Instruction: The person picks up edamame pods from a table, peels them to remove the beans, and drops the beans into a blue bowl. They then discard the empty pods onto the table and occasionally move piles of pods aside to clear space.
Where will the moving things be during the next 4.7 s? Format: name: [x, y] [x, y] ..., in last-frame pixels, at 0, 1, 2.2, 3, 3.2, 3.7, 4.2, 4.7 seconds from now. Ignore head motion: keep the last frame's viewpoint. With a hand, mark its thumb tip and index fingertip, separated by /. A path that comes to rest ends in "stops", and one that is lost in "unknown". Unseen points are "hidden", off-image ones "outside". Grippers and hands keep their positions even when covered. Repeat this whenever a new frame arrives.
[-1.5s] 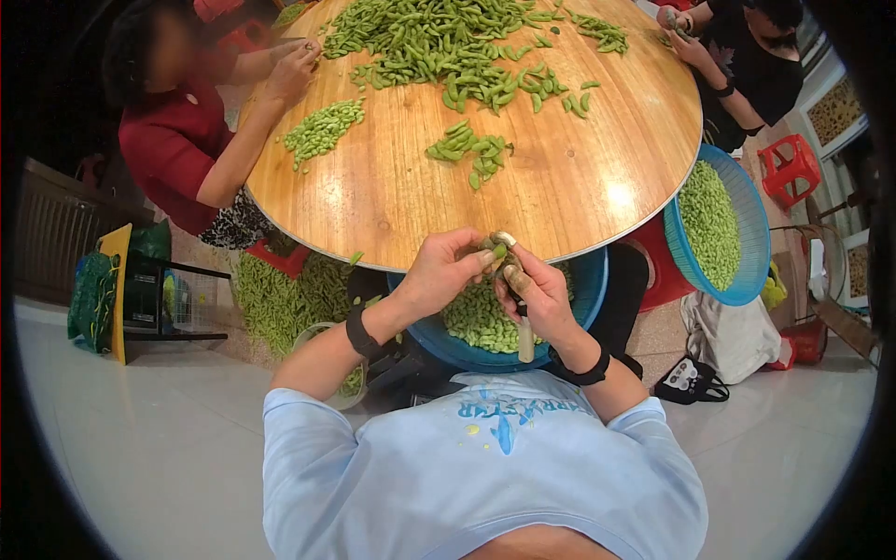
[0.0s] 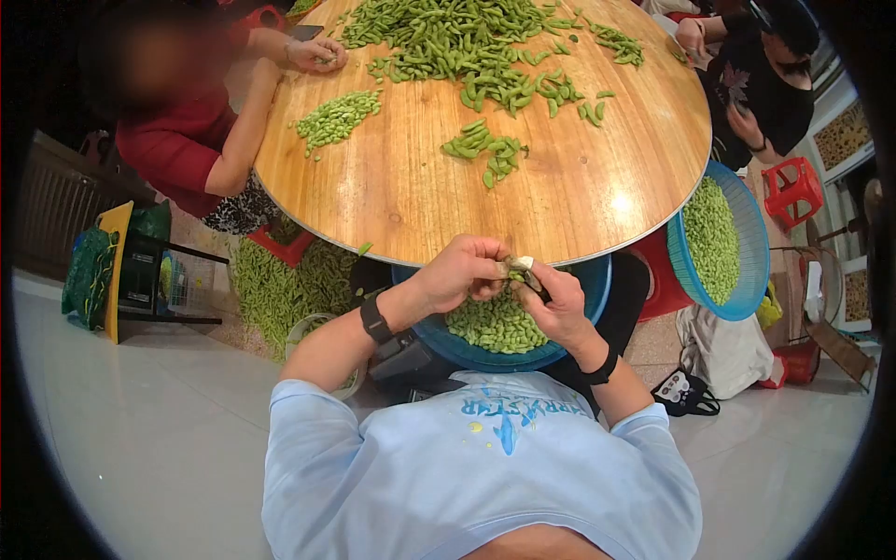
small knife with cream handle and black wrap: [540, 291] [532, 290] [541, 305] [541, 333] [542, 329] [545, 277] [540, 279] [568, 292]
green edamame pod: hidden [472, 130] [522, 246] [515, 257] [519, 253] [523, 259] [514, 274] hidden
left hand: [504, 266]/[509, 269] [455, 155]/[466, 145] [513, 250]/[512, 245] [506, 271]/[498, 266] [509, 259]/[504, 271] [506, 271]/[511, 271] [504, 280]/[504, 277] [495, 308]/[508, 292]
right hand: [517, 286]/[516, 262] [523, 299]/[512, 275] [532, 264]/[517, 236] [533, 269]/[514, 248] [536, 271]/[518, 250] [519, 269]/[531, 247] [527, 277]/[529, 257] [553, 293]/[554, 279]

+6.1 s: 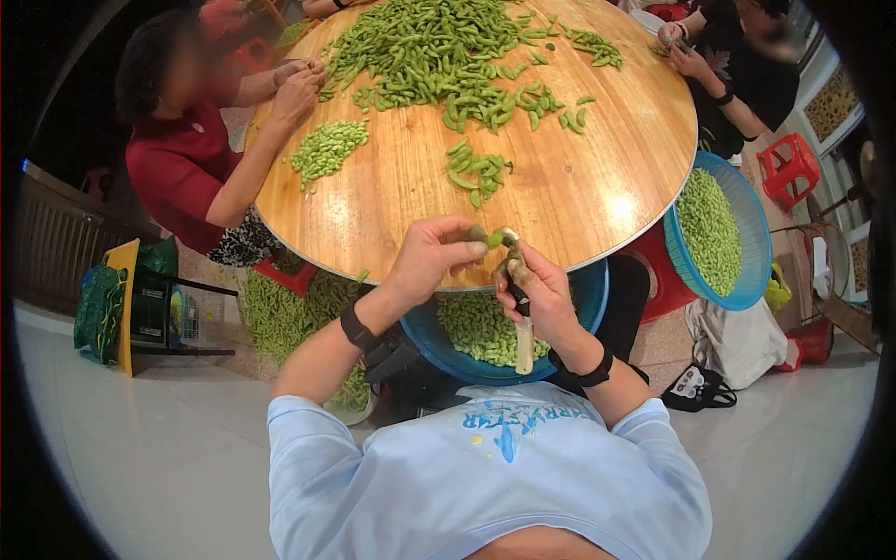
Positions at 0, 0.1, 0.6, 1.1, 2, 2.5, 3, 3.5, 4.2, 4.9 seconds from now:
small knife with cream handle and black wrap: [522, 319] [522, 322] [518, 319] [536, 290] [545, 314] [530, 312] [527, 315] [538, 326] [529, 340] [533, 325]
green edamame pod: [494, 241] [497, 247] [495, 254] [509, 264] hidden hidden hidden hidden hidden hidden
green edamame pod: hidden hidden hidden hidden [454, 153] [510, 235] [511, 239] [511, 253] [504, 256] [519, 267]
left hand: [481, 249]/[484, 240] [485, 254]/[490, 247] [483, 260]/[487, 253] [496, 265]/[500, 265] [449, 164]/[443, 159] [495, 239]/[500, 235] [495, 246]/[502, 239] [492, 254]/[504, 247] [476, 283]/[481, 267] [498, 299]/[500, 283]
right hand: [516, 264]/[499, 238] [512, 269]/[497, 240] [506, 275]/[493, 246] [511, 289]/[510, 256] [535, 275]/[524, 260] [527, 256]/[507, 237] [525, 263]/[508, 233] [530, 260]/[512, 255] [517, 267]/[502, 258] [519, 276]/[522, 249]

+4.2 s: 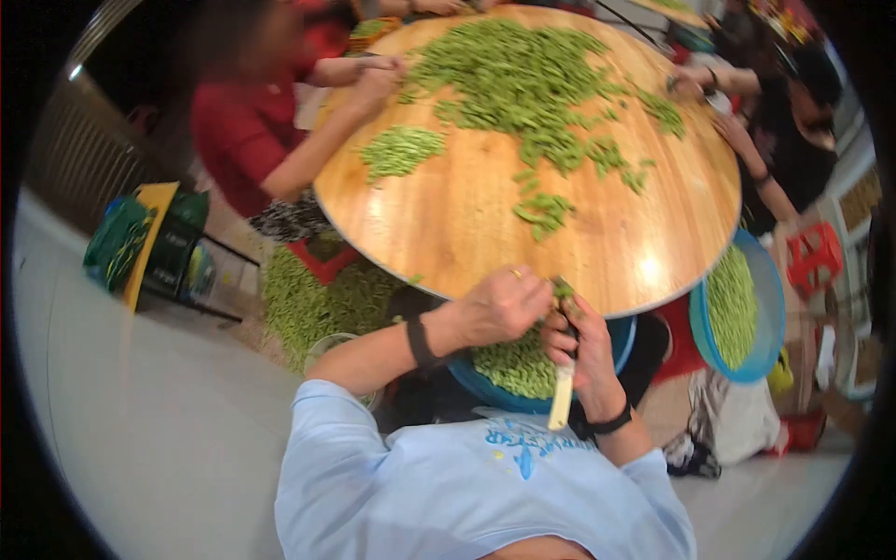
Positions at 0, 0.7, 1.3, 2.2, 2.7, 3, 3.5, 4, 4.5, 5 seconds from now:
small knife with cream handle and black wrap: [566, 370] [568, 358] [560, 335] [564, 342] [572, 358] [564, 361] [559, 361] [555, 351] stops
green edamame pod: [560, 290] [570, 303] [557, 321] hidden hidden hidden hidden hidden hidden hidden
left hand: [530, 309]/[539, 295] [545, 327]/[551, 313] [542, 345]/[540, 337] [469, 304]/[466, 302] [528, 229]/[526, 224] [515, 222]/[516, 218] [513, 227]/[517, 213] [548, 277]/[548, 268] [545, 296]/[545, 284] [542, 294]/[539, 279]
right hand: [570, 302]/[557, 291] [567, 311]/[575, 287] [539, 333]/[556, 313] [556, 343]/[548, 334] [563, 323]/[553, 311] [564, 310]/[552, 300] [563, 307]/[548, 300] [566, 294]/[552, 283] [564, 305]/[550, 280] [565, 305]/[553, 283]

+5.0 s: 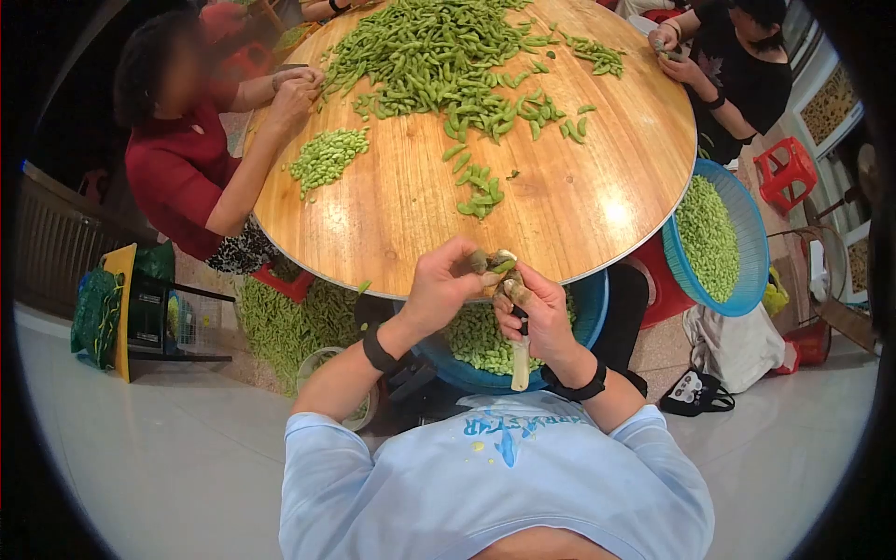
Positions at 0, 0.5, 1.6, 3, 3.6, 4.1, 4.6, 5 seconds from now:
small knife with cream handle and black wrap: [521, 336] [537, 350] [538, 318] [546, 345] [539, 332] [546, 335] [545, 353] [543, 351]
green edamame pod: [503, 266] [509, 276] [509, 303] hidden hidden hidden hidden hidden
green edamame pod: hidden hidden hidden hidden [518, 260] [518, 276] [513, 285] [515, 291]
left hand: [490, 276]/[484, 261] [488, 286]/[496, 273] [499, 315]/[504, 298] [447, 155]/[445, 150] [507, 262]/[513, 265] [499, 266]/[514, 267] [508, 297]/[503, 285] [507, 279]/[508, 279]
right hand: [516, 284]/[499, 263] [524, 285]/[513, 280] [519, 315]/[521, 294] [533, 307]/[514, 293] [534, 282]/[515, 250] [536, 288]/[513, 263] [531, 294]/[520, 291] [533, 296]/[515, 277]

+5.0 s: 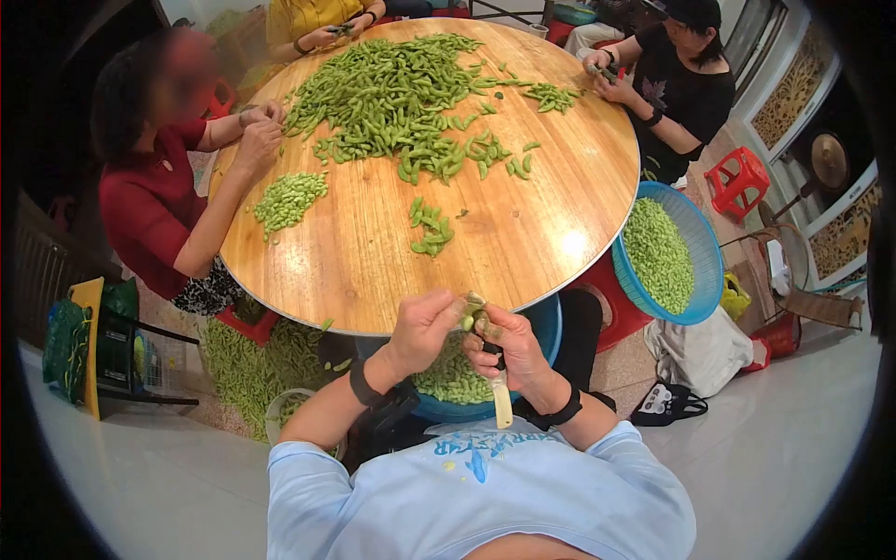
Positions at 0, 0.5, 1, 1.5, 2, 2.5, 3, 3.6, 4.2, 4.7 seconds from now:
small knife with cream handle and black wrap: [498, 372] [515, 363] [516, 365] [507, 363] [499, 350] [489, 355] [494, 332] [509, 337] [503, 349] [488, 348]
green edamame pod: [468, 319] [480, 314] [358, 361] hidden hidden hidden hidden hidden hidden hidden
green edamame pod: hidden hidden hidden [418, 203] [455, 251] [465, 294] [474, 318] hidden hidden hidden
green edamame pod: hidden hidden hidden hidden hidden hidden hidden hidden [416, 213] [470, 284]
left hand: [460, 309]/[460, 310] [463, 338]/[481, 316] [357, 359]/[348, 352] [415, 199]/[409, 199] [449, 257]/[444, 251] [457, 304]/[461, 292] [463, 307]/[468, 306] [376, 362]/[365, 359] [412, 219]/[406, 216] [463, 289]/[460, 277]
right hand: [484, 323]/[467, 307] [498, 318]/[478, 302] [502, 319]/[483, 308] [493, 319]/[476, 311] [494, 296]/[477, 284] [480, 308]/[463, 286] [478, 327]/[472, 298] [493, 340]/[485, 323] [497, 314]/[479, 297] [484, 304]/[472, 274]

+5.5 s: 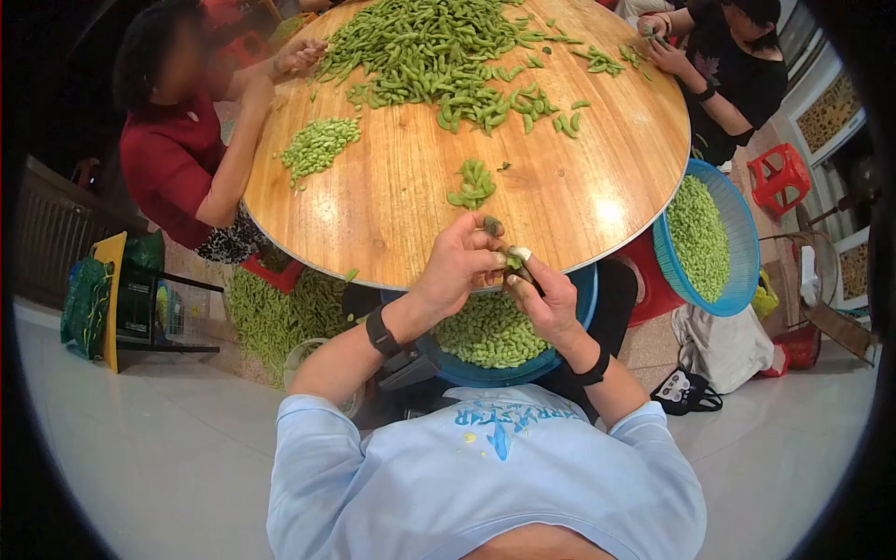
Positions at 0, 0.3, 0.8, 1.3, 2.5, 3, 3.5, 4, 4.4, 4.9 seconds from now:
small knife with cream handle and black wrap: [533, 286] [544, 281] [536, 279] [524, 310] [530, 315] [522, 324] [519, 322] [531, 292] [534, 292] [524, 306]
green edamame pod: [512, 262] [518, 264] [514, 269] [422, 319] hidden hidden hidden hidden hidden hidden
green edamame pod: hidden hidden hidden hidden [507, 245] [501, 246] [501, 253] [505, 268] [503, 281] hidden
left hand: [502, 257]/[500, 231] [506, 264]/[503, 235] [507, 276]/[499, 238] [412, 325]/[418, 307] [496, 250]/[499, 240] [489, 249]/[495, 246] [489, 253]/[494, 250] [493, 258]/[498, 263] [490, 274]/[487, 284] [462, 201]/[454, 195]
right hand: [514, 286]/[510, 255] [524, 279]/[518, 252] [524, 275]/[522, 249] [514, 319]/[506, 310] [532, 255]/[514, 234] [520, 267]/[501, 243] [516, 272]/[501, 248] [512, 289]/[506, 254] [517, 285]/[515, 263] [502, 310]/[499, 290]

